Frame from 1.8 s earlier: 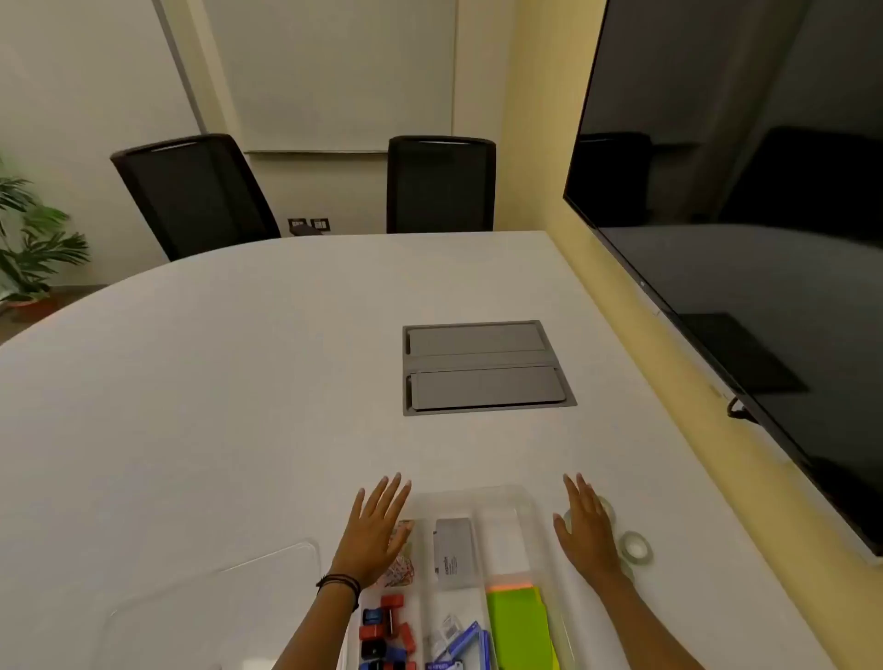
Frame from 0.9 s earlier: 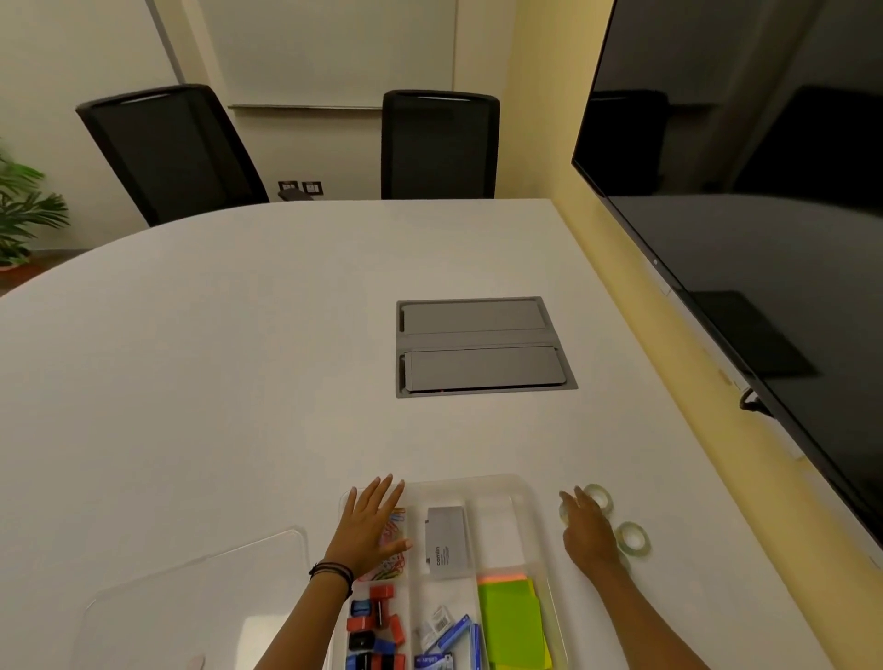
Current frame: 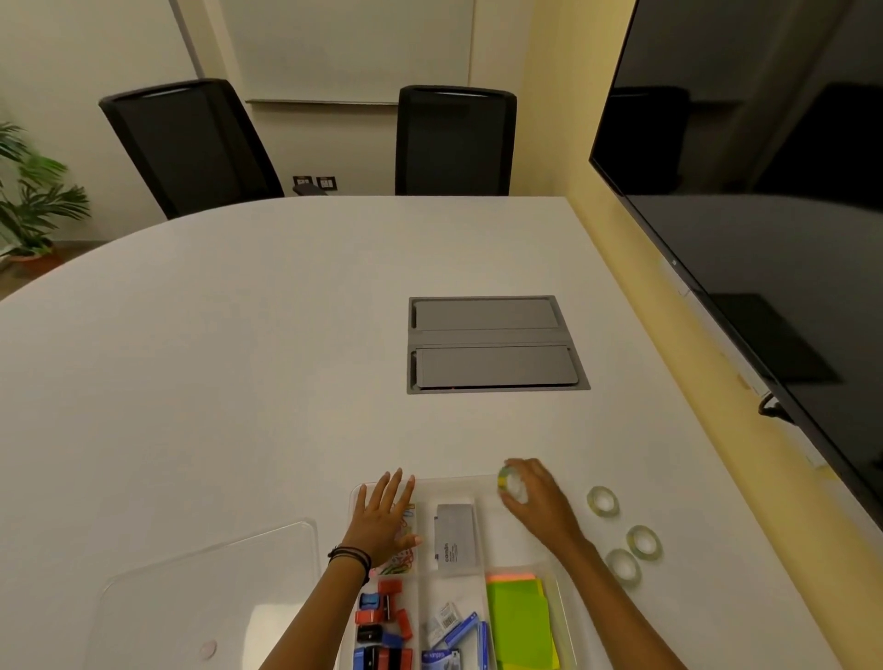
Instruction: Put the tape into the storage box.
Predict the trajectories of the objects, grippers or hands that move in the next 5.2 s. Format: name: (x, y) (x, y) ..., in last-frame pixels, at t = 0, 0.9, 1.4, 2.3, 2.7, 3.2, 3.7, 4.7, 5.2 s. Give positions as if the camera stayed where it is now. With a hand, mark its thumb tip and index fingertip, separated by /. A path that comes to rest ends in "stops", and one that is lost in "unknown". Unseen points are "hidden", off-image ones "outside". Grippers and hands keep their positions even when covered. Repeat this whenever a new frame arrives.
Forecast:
roll of clear tape: (510, 482) (495, 522) stops
roll of clear tape: (603, 501) (603, 501) (602, 524) (520, 492) (512, 510) stops
roll of clear tape: (622, 566) (622, 566) (622, 566) (622, 566) (622, 566) (622, 566) (622, 570) (522, 533) (501, 552)
left hand: (422, 522)/(400, 462) (429, 574)/(420, 500) (430, 524)/(418, 469) (429, 539)/(421, 483) (424, 574)/(419, 504) (426, 527)/(426, 475) (420, 527)/(428, 481) (414, 561)/(425, 492) (422, 555)/(429, 467)
right hand: (502, 488)/(505, 462) (564, 481)/(555, 473) (610, 580)/(597, 534) (522, 502)/(514, 481) (522, 512)/(506, 497) (582, 524)/(565, 512) (615, 580)/(619, 555) (511, 528)/(516, 517) (494, 550)/(501, 532)

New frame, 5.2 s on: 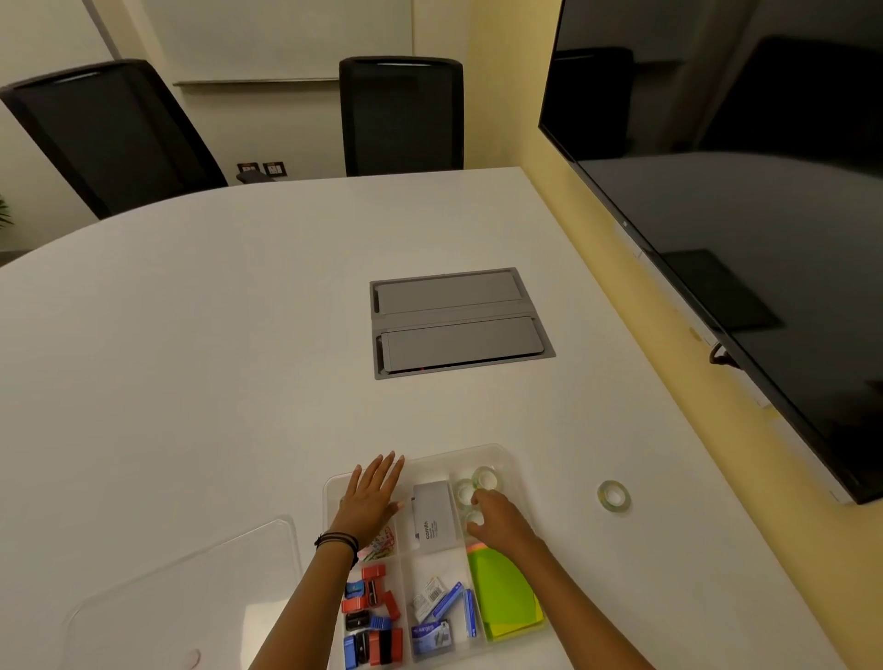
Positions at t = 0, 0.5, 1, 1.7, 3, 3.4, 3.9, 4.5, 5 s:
roll of clear tape: (614, 496) (614, 496) (609, 497) (587, 519) (492, 505) (491, 509) (492, 511) (494, 517) hidden
left hand: (400, 536)/(398, 450) (400, 533)/(399, 450) (403, 518)/(399, 449) (401, 526)/(400, 449) (403, 531)/(396, 451) (404, 506)/(393, 450) (405, 512)/(392, 449) (407, 530)/(393, 449) (400, 502)/(391, 453)
right hand: (469, 521)/(475, 503) (552, 471)/(541, 460) (597, 515)/(596, 485) (589, 539)/(572, 510) (503, 508)/(482, 494) (496, 512)/(483, 508) (495, 503)/(481, 500) (485, 481)/(473, 467) (478, 487)/(467, 473)

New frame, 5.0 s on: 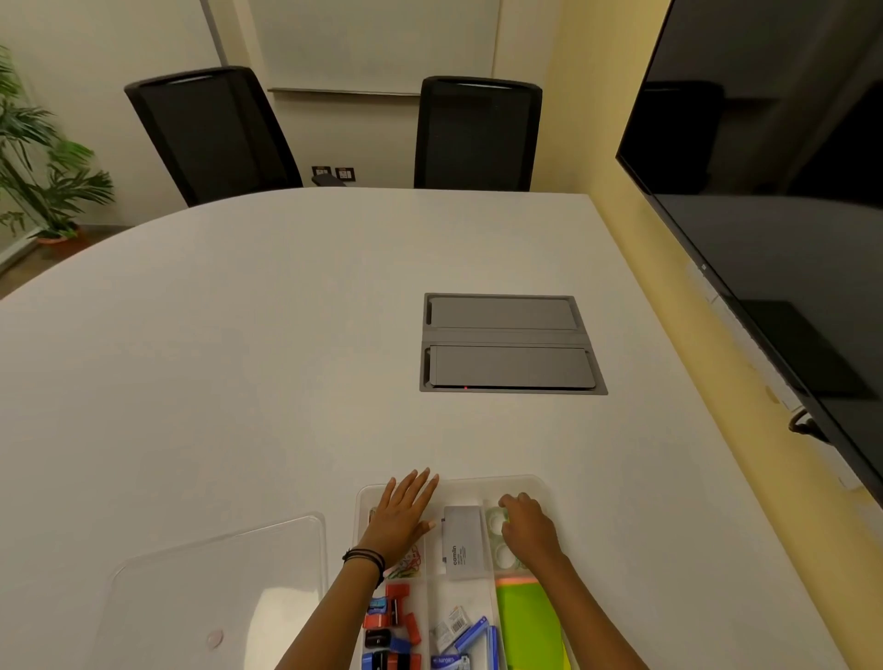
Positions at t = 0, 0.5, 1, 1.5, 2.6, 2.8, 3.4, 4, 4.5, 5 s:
right hand: (513, 520)/(503, 503) (501, 509)/(498, 489) (491, 527)/(491, 500) (501, 525)/(492, 500) (500, 517)/(500, 489) (517, 535)/(511, 510) (520, 535)/(508, 526) (506, 542)/(510, 541) (525, 534)/(522, 544) (526, 538)/(523, 546)

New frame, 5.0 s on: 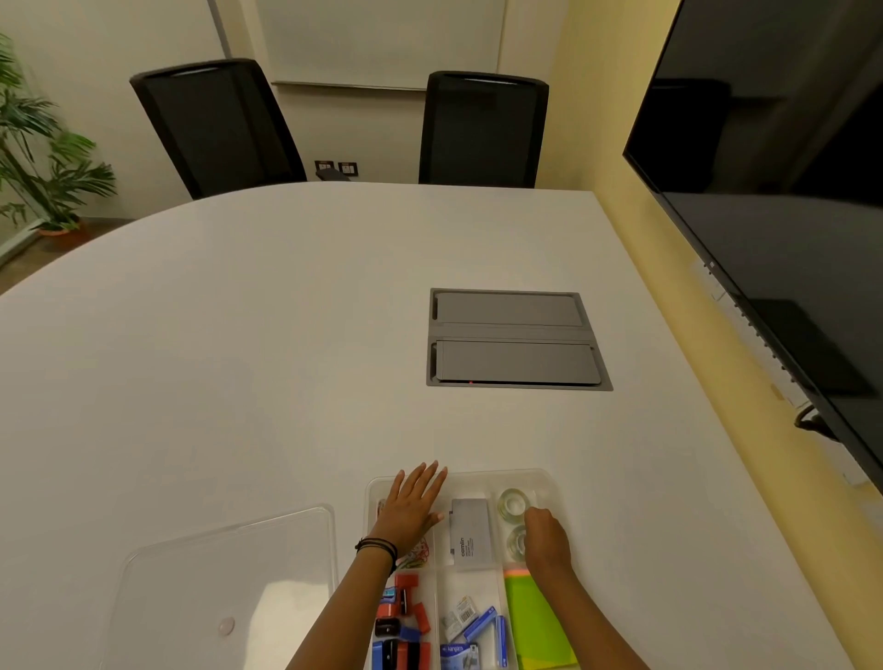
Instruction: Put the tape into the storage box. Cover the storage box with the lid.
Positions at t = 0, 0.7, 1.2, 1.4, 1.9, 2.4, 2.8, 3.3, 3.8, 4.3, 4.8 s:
clear plastic lid: (225, 604) (225, 604) (225, 604) (225, 604) (225, 604) (233, 633) (228, 648) (208, 607) (288, 525) (417, 496) (484, 511)
left hand: (440, 509)/(435, 453) (438, 556)/(440, 485) (436, 517)/(428, 467) (389, 537)/(378, 484) (170, 630)/(154, 584) outside/(91, 652) outside (50, 653)/(66, 626) (115, 541)/(128, 507) (248, 517)/(267, 517) (337, 510)/(346, 517)
right hand: (533, 530)/(531, 538) (530, 528)/(528, 521) (472, 544)/(470, 513) (434, 555)/(425, 530) (312, 619)/(305, 594) (336, 601)/(332, 556) (330, 609)/(339, 554) (338, 563)/(311, 557) (419, 513)/(404, 496) (542, 501)/(538, 500) (616, 490)/(611, 493)

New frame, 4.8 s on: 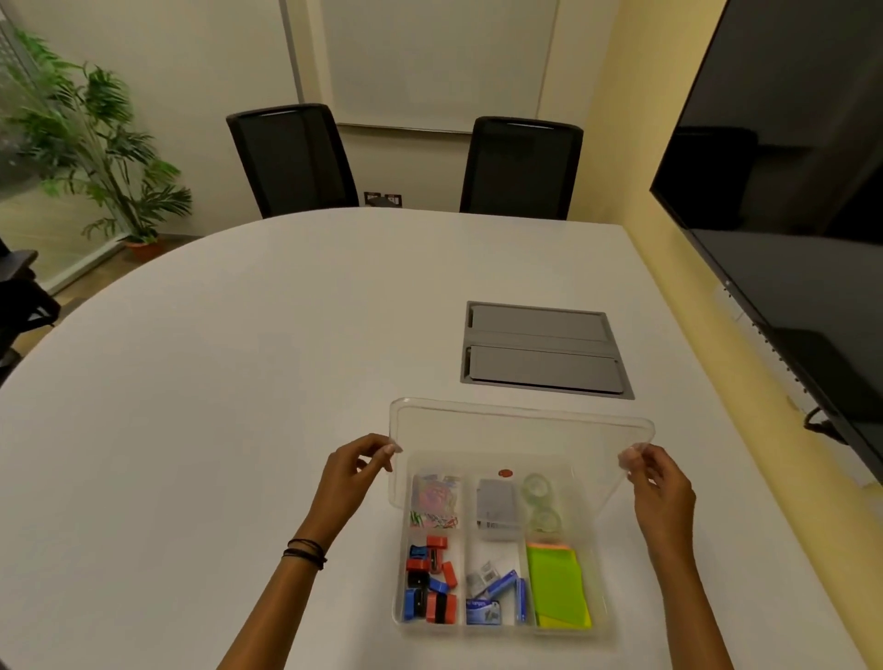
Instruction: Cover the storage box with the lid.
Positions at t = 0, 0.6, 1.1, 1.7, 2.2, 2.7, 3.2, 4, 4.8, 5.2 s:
clear plastic lid: (513, 463) (510, 502) (500, 523) (496, 531) (492, 525) stops
left hand: (393, 447)/(400, 453) (416, 451)/(410, 428) (412, 474)/(402, 450) (411, 480)/(404, 461) (411, 472)/(404, 454) (408, 476)/(404, 463) (408, 473)/(410, 460) (406, 471)/(411, 457) (480, 477)/(476, 446) (479, 476)/(473, 452)
right hand: (627, 451)/(623, 452) (605, 446)/(604, 440) (583, 464)/(582, 458) (580, 479)/(578, 472) (574, 479)/(574, 478) (574, 480)/(572, 487) (578, 485)/(574, 493) (485, 470)/(486, 442) (494, 475)/(482, 445) (531, 466)/(540, 451)

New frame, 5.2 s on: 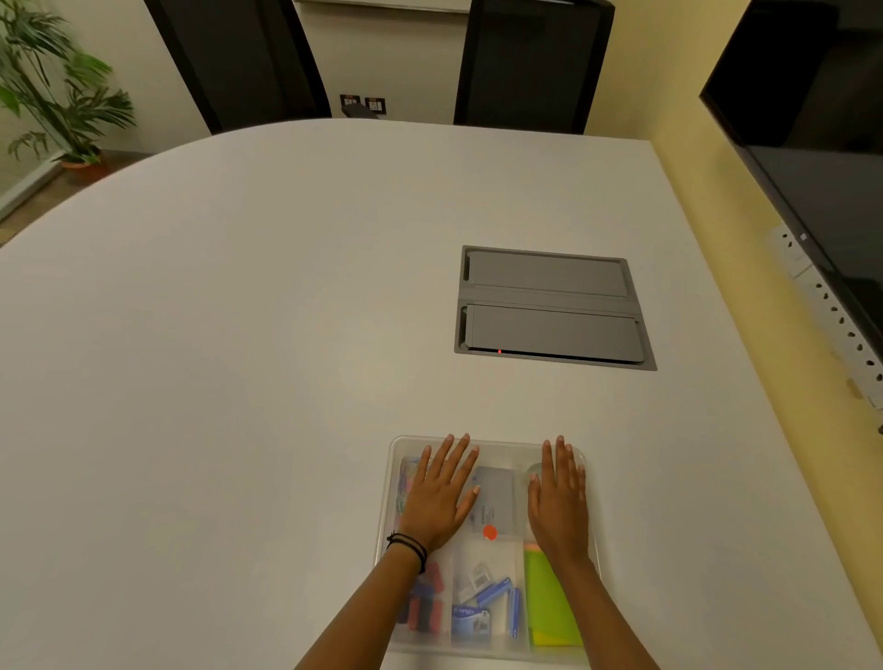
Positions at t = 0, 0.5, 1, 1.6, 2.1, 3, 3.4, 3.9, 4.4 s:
left hand: (476, 483)/(470, 448) (475, 483)/(469, 449) (473, 485)/(470, 447) (445, 488)/(427, 443) (439, 499)/(429, 454) (461, 597)/(444, 542) (460, 596)/(442, 545) (444, 593)/(439, 541) (443, 592)/(439, 542)
right hand: (538, 469)/(548, 446) (539, 478)/(550, 445) (559, 527)/(562, 488) (561, 527)/(563, 489) (563, 529)/(563, 490) (512, 582)/(525, 537) (515, 583)/(524, 537) (550, 580)/(553, 536) (549, 579)/(554, 538)

